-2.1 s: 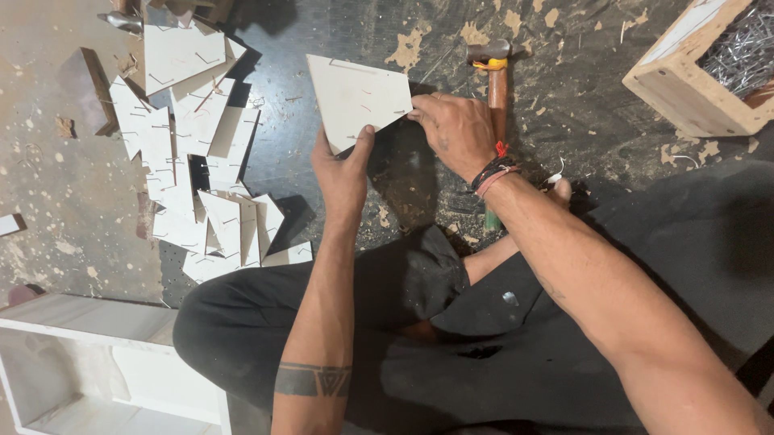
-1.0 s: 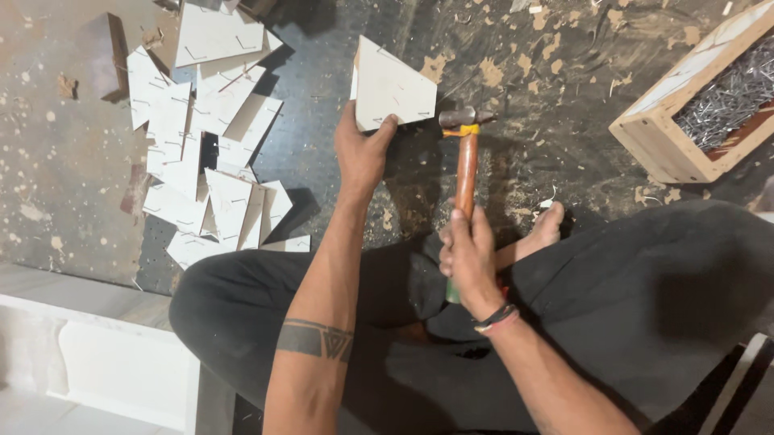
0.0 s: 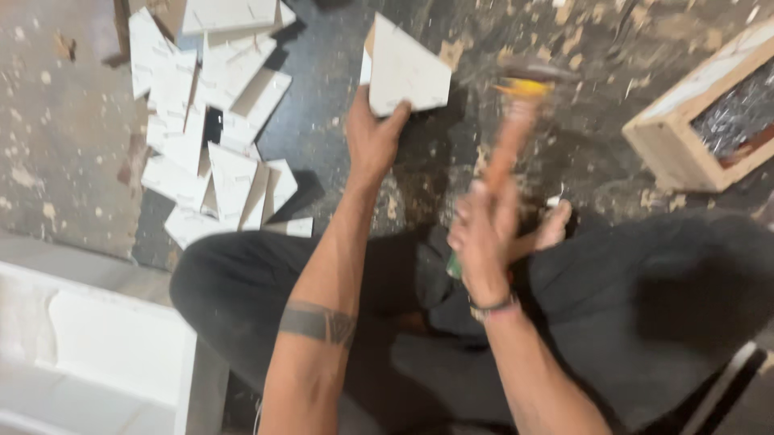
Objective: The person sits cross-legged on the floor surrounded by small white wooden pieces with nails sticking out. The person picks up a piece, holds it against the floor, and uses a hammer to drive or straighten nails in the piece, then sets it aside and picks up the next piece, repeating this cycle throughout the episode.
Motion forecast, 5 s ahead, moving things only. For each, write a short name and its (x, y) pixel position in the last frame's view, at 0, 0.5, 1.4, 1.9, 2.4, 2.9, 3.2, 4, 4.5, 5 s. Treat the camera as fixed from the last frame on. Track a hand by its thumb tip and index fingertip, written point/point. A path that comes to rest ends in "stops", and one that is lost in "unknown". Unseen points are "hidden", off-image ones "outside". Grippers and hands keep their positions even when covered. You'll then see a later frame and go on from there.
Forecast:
hammer with wooden handle and yellow collar: (504, 155) (574, 177) (461, 156) (458, 160) (440, 164) (446, 162) (443, 162) (449, 161) (435, 154) (466, 163)
left hand: (406, 101)/(386, 84) (405, 101)/(385, 83) (405, 102)/(368, 65) (380, 113)/(367, 65) (382, 110)/(368, 69) (391, 102)/(384, 98) (389, 97)/(377, 100) (386, 108)/(387, 99) (383, 109)/(384, 100) (377, 120)/(371, 97)
right hand: (474, 189)/(477, 182) (514, 197)/(501, 191) (447, 193)/(447, 195) (446, 195)/(445, 192) (431, 198)/(432, 193) (437, 198)/(434, 185) (433, 197)/(432, 184) (439, 198)/(439, 196) (434, 199)/(440, 182) (460, 200)/(453, 189)

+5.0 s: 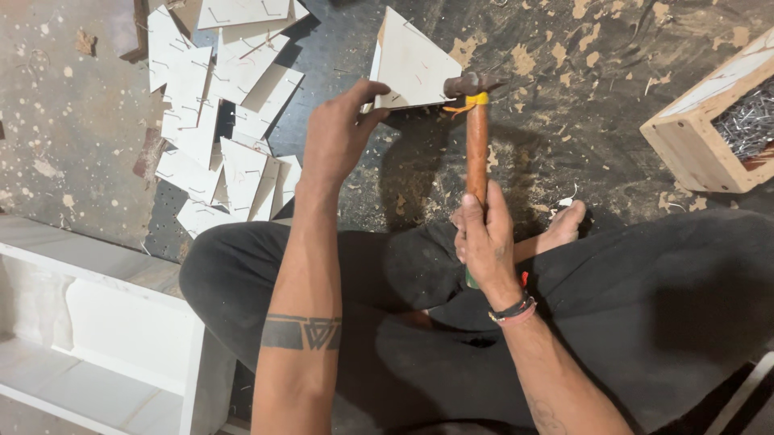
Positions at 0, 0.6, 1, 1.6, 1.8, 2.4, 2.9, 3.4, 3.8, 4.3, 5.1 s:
hammer with wooden handle and yellow collar: (476, 157) (479, 139) (463, 138) (523, 214) (456, 135) (441, 147) (446, 145) (494, 145) (599, 121) (572, 153) (578, 141)
left hand: (386, 112)/(381, 89) (382, 109)/(373, 103) (382, 106)/(370, 102) (379, 103)/(369, 93) (378, 104)/(366, 95) (376, 107)/(355, 42) (373, 113)/(356, 51) (399, 115)/(367, 50) (413, 110)/(389, 60) (407, 109)/(392, 60) (406, 111)/(396, 65)
right hand: (469, 196)/(463, 185) (478, 190)/(475, 164) (460, 183)/(458, 176) (450, 196)/(465, 168) (451, 179)/(464, 159) (446, 189)/(452, 177) (448, 182)/(455, 173) (480, 179)/(477, 177) (537, 163)/(535, 143) (506, 145)/(505, 133) (508, 137)/(505, 128)

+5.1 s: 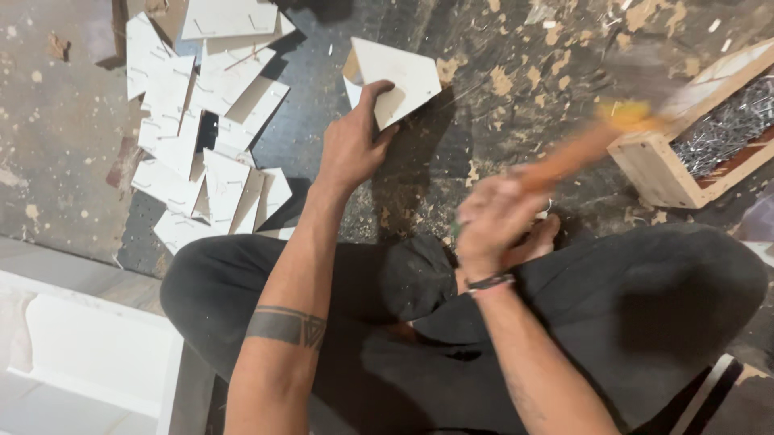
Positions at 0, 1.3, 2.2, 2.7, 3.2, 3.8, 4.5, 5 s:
hammer with wooden handle and yellow collar: (556, 163) (497, 158) (496, 159) (496, 154) (494, 151) (498, 157) (506, 157) (530, 150)
white tapered wooden assembly with nails: (393, 79) (402, 97) (411, 96) (402, 79) (402, 79) (412, 68) stops
left hand: (394, 130)/(385, 86) (376, 140)/(389, 118) (423, 154)/(465, 111) (324, 78)/(304, 84) (341, 73)/(327, 69) (416, 100)/(416, 85) (424, 110)/(420, 64) (431, 124)/(432, 62)
right hand: (493, 158)/(489, 149) (485, 175)/(477, 180) (479, 177)/(481, 176) (479, 175)/(481, 174) (476, 168)/(480, 169) (482, 176)/(483, 176) (510, 214)/(526, 158) (525, 202)/(533, 160)

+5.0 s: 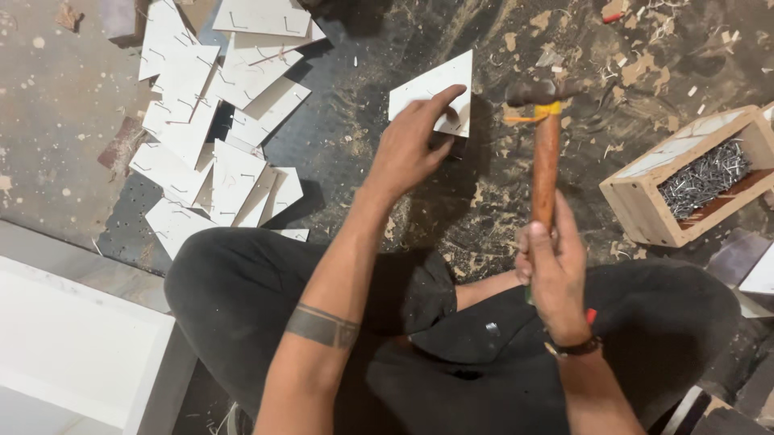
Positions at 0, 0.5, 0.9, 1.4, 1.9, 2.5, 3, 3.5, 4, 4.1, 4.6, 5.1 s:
hammer with wooden handle and yellow collar: (544, 178) (518, 181) (515, 184) (539, 190) (538, 200) (503, 199) (482, 214) (519, 207) (537, 198) (537, 198) (542, 164) (523, 148)
white tapered wooden assembly with nails: (438, 95) (449, 107) (451, 114) (450, 113) (452, 114) (447, 113) (440, 112) (430, 107) (471, 156) (470, 157) (471, 157) (482, 158)
left hand: (451, 144)/(463, 87) (455, 155)/(476, 94) (459, 168)/(481, 105) (457, 168)/(480, 105) (457, 165)/(482, 103) (452, 164)/(474, 100) (456, 162)/(409, 127) (412, 148)/(392, 112) (448, 163)/(435, 129) (443, 158)/(432, 132) (439, 146)/(440, 134) (455, 159)/(452, 134)
right hand: (536, 225)/(545, 187) (515, 214)/(517, 189) (532, 210)/(514, 191) (540, 226)/(533, 197) (518, 242)/(525, 211) (509, 227)/(497, 208) (488, 238)/(479, 218) (522, 230)/(512, 217) (534, 224)/(524, 215) (535, 224)/(524, 213) (511, 194)/(536, 170) (485, 184)/(515, 159)

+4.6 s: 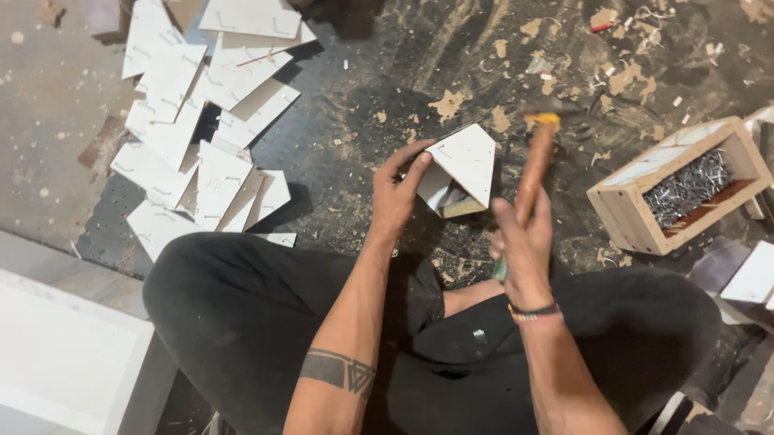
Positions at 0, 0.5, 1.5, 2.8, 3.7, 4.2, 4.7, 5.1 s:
hammer with wooden handle and yellow collar: (531, 175) (511, 160) (502, 153) (509, 151) (506, 193) (497, 181) stops
white tapered wooden assembly with nails: (461, 166) (472, 165) (464, 154) (464, 154) (448, 190) (441, 190) stops
left hand: (428, 155)/(430, 143) (444, 168)/(441, 143) (445, 178)/(429, 132) (446, 182)/(433, 158) (424, 169)/(433, 151) (427, 175)/(430, 139) (424, 167)/(426, 141) (420, 166)/(421, 142)
right hand: (500, 204)/(525, 181) (474, 194)/(504, 169) (475, 182)/(500, 161) (479, 181)/(512, 160) (496, 209)/(490, 208) (430, 237)/(458, 151) (437, 230)/(453, 150) (433, 232)/(452, 154)

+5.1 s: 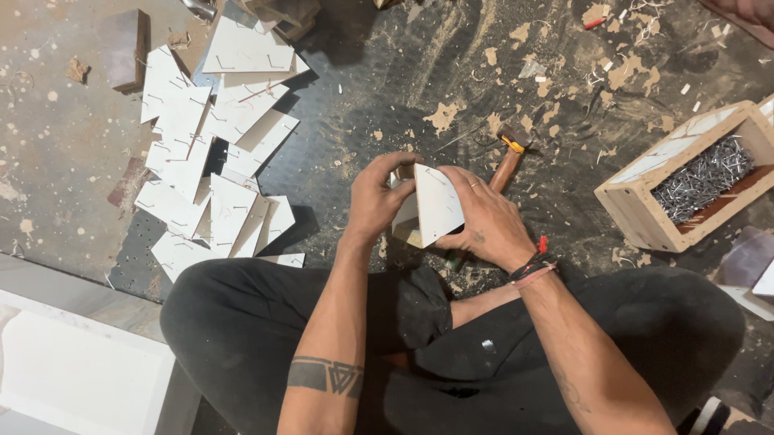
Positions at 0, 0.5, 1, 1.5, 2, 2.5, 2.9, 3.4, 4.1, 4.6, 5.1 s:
hammer with wooden handle and yellow collar: (497, 185) (497, 185) (497, 185) (497, 185) (497, 185) (497, 185) (493, 195) (549, 240) (575, 293) (520, 267) (495, 225)
white tapered wooden assembly with nails: (435, 203) (435, 206) (408, 219) (418, 219) (408, 179) (409, 184) (410, 182) (409, 183) (408, 185) (410, 189) (404, 157)
left hand: (416, 181)/(415, 157) (413, 184)/(413, 159) (409, 175)/(425, 161) (439, 213)/(436, 187) (440, 210)/(437, 187) (442, 210)/(447, 187) (441, 210)/(446, 186) (443, 209)/(451, 170) (444, 211)/(442, 148) (437, 231)/(443, 148) (426, 194)/(410, 120)
right hand: (433, 244)/(445, 166) (437, 246)/(446, 169) (408, 241)/(439, 202) (448, 216)/(436, 175) (449, 206)/(437, 184) (444, 207)/(437, 189) (481, 199)/(512, 169) (516, 281)/(536, 243) (518, 305)/(527, 256) (517, 303)/(529, 263) (496, 266)/(501, 237)

